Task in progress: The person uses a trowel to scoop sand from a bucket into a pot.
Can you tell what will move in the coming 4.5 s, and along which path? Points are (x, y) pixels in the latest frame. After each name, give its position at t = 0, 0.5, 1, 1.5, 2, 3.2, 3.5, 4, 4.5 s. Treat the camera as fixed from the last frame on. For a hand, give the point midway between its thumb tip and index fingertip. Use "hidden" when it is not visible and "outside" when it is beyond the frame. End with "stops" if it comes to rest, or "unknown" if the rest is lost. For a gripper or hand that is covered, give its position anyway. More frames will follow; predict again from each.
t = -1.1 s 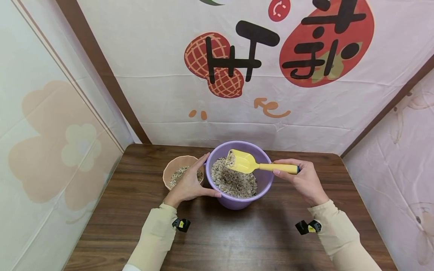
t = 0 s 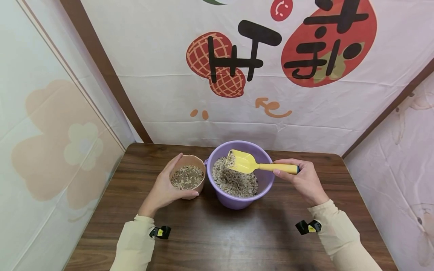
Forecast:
yellow plastic trowel: (257, 166) (256, 166) (257, 166) (256, 166) (254, 165) (215, 157) (206, 158) stops
left hand: (181, 172) (164, 174) (162, 177) (165, 179) stops
right hand: (265, 167) (265, 167) (265, 167) (265, 167) (263, 166) (219, 154) (207, 154) (203, 153) (204, 152)

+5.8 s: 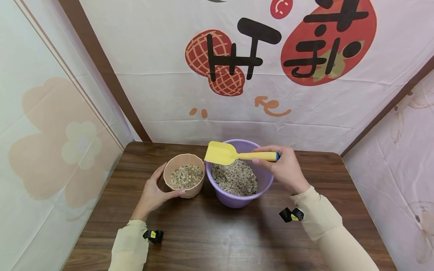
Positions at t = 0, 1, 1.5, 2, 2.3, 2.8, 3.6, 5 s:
yellow plastic trowel: (237, 156) (264, 165) (264, 165) (263, 167) (264, 167) (263, 168) (263, 169) (250, 162)
right hand: (244, 156) (272, 167) (271, 167) (271, 168) (271, 169) (270, 169) (268, 170) (251, 159)

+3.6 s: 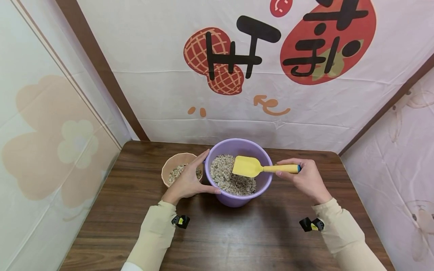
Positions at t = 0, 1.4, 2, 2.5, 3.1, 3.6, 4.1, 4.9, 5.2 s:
yellow plastic trowel: (262, 169) (248, 162) (245, 161) (242, 162) (244, 165) (252, 164) (257, 165) stops
right hand: (267, 169) (250, 159) (247, 158) (245, 160) (250, 164) (260, 163) (265, 165) stops

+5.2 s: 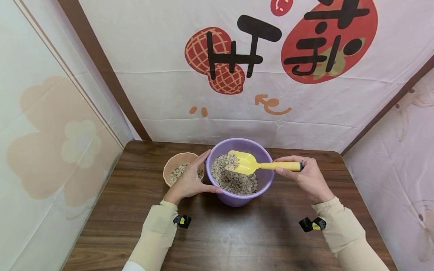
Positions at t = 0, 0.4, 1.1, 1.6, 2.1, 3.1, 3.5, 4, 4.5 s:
yellow plastic trowel: (258, 166) (259, 165) (258, 166) (258, 165) (255, 163) (215, 147) (215, 145) (216, 144) (217, 142)
left hand: (208, 169) (206, 169) (175, 167) (165, 174) unknown
right hand: (267, 165) (267, 165) (267, 165) (266, 166) (262, 163) (220, 143) (216, 141) stops

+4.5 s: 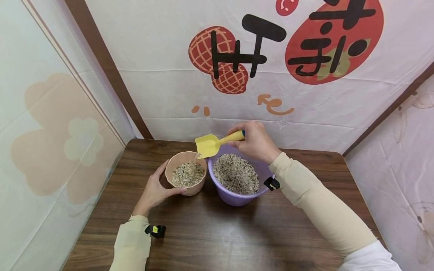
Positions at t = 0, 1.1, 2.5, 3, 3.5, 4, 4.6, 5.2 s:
yellow plastic trowel: (220, 142) (240, 148) (270, 165) (269, 166) (270, 166) (272, 168) (262, 171) (254, 169)
right hand: (219, 139) (247, 146) (279, 166) (278, 166) (278, 167) (277, 167) (263, 168) (255, 165)

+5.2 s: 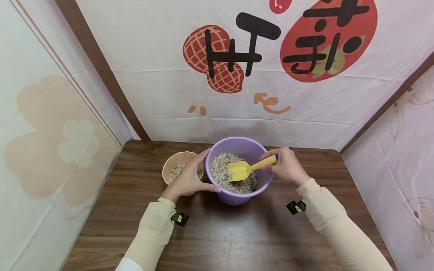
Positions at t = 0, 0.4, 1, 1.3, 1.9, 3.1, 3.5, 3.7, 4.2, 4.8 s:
yellow plastic trowel: (251, 168) (246, 165) (251, 157) (261, 159) (268, 162) (268, 163) (268, 163) (267, 162) (266, 160) (220, 149)
right hand: (252, 164) (248, 162) (259, 158) (270, 160) (277, 165) (278, 165) (277, 164) (277, 164) (274, 161) (229, 146)

